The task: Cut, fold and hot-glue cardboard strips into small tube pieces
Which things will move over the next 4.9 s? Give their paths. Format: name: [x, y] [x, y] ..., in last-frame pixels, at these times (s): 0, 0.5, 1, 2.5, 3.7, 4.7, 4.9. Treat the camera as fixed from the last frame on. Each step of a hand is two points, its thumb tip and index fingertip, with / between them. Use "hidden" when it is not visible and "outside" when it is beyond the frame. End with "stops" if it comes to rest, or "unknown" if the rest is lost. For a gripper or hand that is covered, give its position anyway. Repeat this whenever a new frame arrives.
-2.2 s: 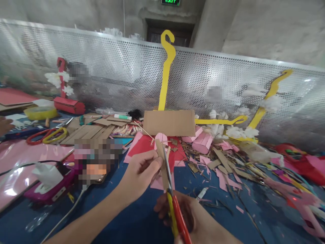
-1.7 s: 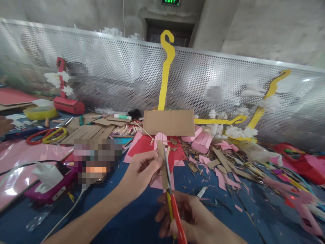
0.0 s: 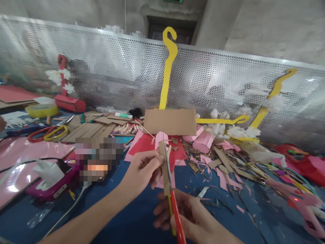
red and yellow scissors: [172, 192] [171, 191] [174, 190] [170, 192] [169, 192] [212, 175] [212, 175]
narrow cardboard strip: [165, 168] [164, 168] [166, 167] [165, 171] [165, 171] [174, 177] [173, 214]
left hand: [163, 156]/[160, 173] [163, 156]/[159, 173] [164, 156]/[163, 173] [163, 159]/[160, 174] [163, 158]/[160, 173] [174, 170]/[172, 179] [176, 175]/[175, 179]
right hand: [173, 222]/[160, 203] [171, 214]/[159, 200] [172, 216]/[161, 201] [168, 227]/[158, 203] [165, 219]/[159, 204] [177, 184]/[174, 187] [175, 181]/[173, 186]

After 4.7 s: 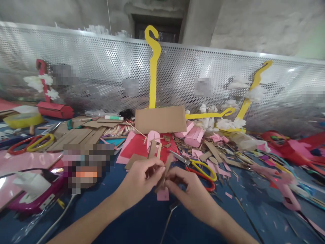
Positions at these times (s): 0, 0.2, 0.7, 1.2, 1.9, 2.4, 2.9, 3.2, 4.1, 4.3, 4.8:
narrow cardboard strip: [164, 174] [164, 208] [161, 230] [157, 190] [171, 175] [172, 175] [172, 175] [172, 175] [174, 174] [175, 173] [175, 177]
small cardboard tube: [155, 150] [155, 150] [154, 155] [152, 155] [165, 174] [166, 175] [167, 175] [167, 174] [169, 173] [169, 173] [169, 176]
left hand: [163, 167]/[162, 175] [166, 171]/[165, 175] [155, 159]/[149, 145] [159, 158]/[156, 150] [169, 170]/[169, 158] [169, 174]/[169, 158] [172, 186]/[170, 161] [172, 180]/[170, 159] [174, 184]/[171, 163] [174, 185]/[171, 163] [174, 187]/[171, 162]
right hand: [167, 179]/[165, 182] [164, 177]/[163, 182] outside/[160, 223] [165, 190]/[167, 198] [173, 169]/[175, 177] [172, 170]/[176, 178] [171, 172]/[177, 181] [171, 171]/[176, 181] [175, 168]/[179, 177] stops

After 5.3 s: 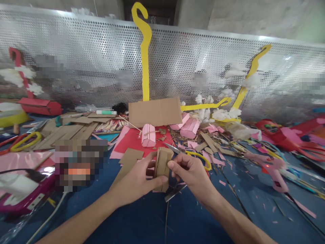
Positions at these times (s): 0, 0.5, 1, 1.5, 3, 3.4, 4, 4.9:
narrow cardboard strip: [168, 169] [167, 169] [168, 170] [169, 170] [165, 180] stops
small cardboard tube: [161, 169] [161, 169] [161, 171] [162, 171] [160, 180] stops
left hand: [167, 178]/[165, 155] [167, 174]/[166, 155] [168, 175]/[170, 156] [168, 175]/[169, 156] [159, 161]/[155, 165] [159, 162]/[155, 165] [158, 164]/[155, 166] [157, 167]/[154, 167]
right hand: [167, 162]/[173, 171] [167, 162]/[167, 165] [165, 165]/[169, 171] [168, 164]/[170, 167] [164, 169]/[167, 176] [161, 172]/[165, 176] [161, 173]/[165, 176] [159, 174]/[167, 175]

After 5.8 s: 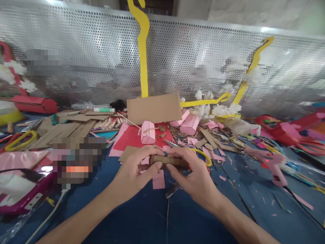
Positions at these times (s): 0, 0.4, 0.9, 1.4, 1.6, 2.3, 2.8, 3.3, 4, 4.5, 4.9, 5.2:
narrow cardboard strip: [168, 161] [168, 160] [168, 161] [170, 162] [171, 162] [172, 165] [172, 167] [172, 167] [170, 167] [170, 167] [168, 160] [164, 146]
small cardboard tube: [168, 162] [168, 162] [168, 162] [169, 162] [169, 162] [170, 164] [168, 164] [168, 164] [165, 163] [165, 163] [168, 163] [164, 151]
left hand: [161, 163]/[165, 155] [160, 164]/[163, 157] [161, 166]/[163, 160] [161, 166]/[165, 159] [160, 163]/[166, 159] [162, 171]/[167, 163] [163, 171]/[168, 165] [162, 171]/[168, 165] [163, 171]/[167, 162] [164, 172]/[168, 159] [162, 166]/[162, 158] [154, 153]/[151, 147]
right hand: [170, 165]/[166, 155] [173, 164]/[168, 160] [171, 165]/[168, 163] [171, 166]/[171, 164] [171, 167]/[169, 155] [172, 169]/[168, 168] [172, 171]/[170, 175] [170, 172]/[168, 171] [169, 169]/[168, 169] [168, 169]/[167, 170] [174, 158]/[172, 157] [188, 145]/[185, 139]

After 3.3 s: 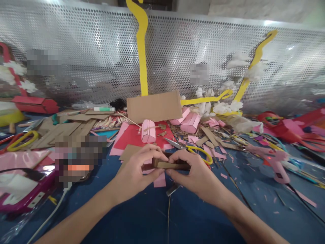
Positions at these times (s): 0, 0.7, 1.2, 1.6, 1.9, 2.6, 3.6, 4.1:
narrow cardboard strip: [172, 165] [170, 165] [170, 165] [168, 158] [164, 144] [162, 146] [158, 150] [159, 153]
small cardboard tube: [168, 162] [165, 161] [165, 161] [168, 161] [164, 149] [162, 152] [158, 156] [159, 158]
left hand: [162, 169]/[168, 163] [163, 170]/[167, 160] [164, 171]/[168, 158] [162, 165]/[162, 156] [154, 151]/[151, 145] [155, 152]/[155, 147] [156, 154]/[155, 149] [158, 156]/[156, 151]
right hand: [170, 170]/[168, 170] [169, 167]/[168, 168] [169, 167]/[167, 169] [174, 156]/[172, 155] [188, 143]/[185, 137] [183, 146]/[186, 150] [176, 154]/[171, 146] [175, 155]/[169, 150]

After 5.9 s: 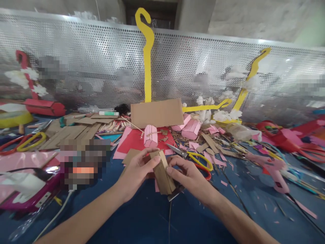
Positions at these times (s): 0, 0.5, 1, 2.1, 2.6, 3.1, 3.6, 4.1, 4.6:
narrow cardboard strip: [168, 170] [166, 170] [162, 164] [160, 157] [162, 156] [164, 154] [165, 152] [167, 154] [167, 158]
small cardboard tube: [163, 173] [162, 173] [158, 167] [156, 158] [158, 157] [159, 156] [160, 154] [161, 155] [161, 159]
left hand: [161, 156]/[160, 151] [160, 156]/[159, 152] [155, 150]/[155, 146] [164, 165]/[160, 157] [166, 170]/[163, 157] [166, 169]/[163, 155] [165, 166]/[162, 150] [165, 168]/[161, 152] [163, 161]/[162, 152]
right hand: [167, 167]/[169, 175] [163, 173]/[165, 176] [161, 182]/[162, 177] [163, 176]/[165, 176] [165, 175]/[167, 175] [165, 176]/[166, 173] [165, 173]/[165, 171] [163, 172]/[164, 173] [159, 178]/[161, 176]

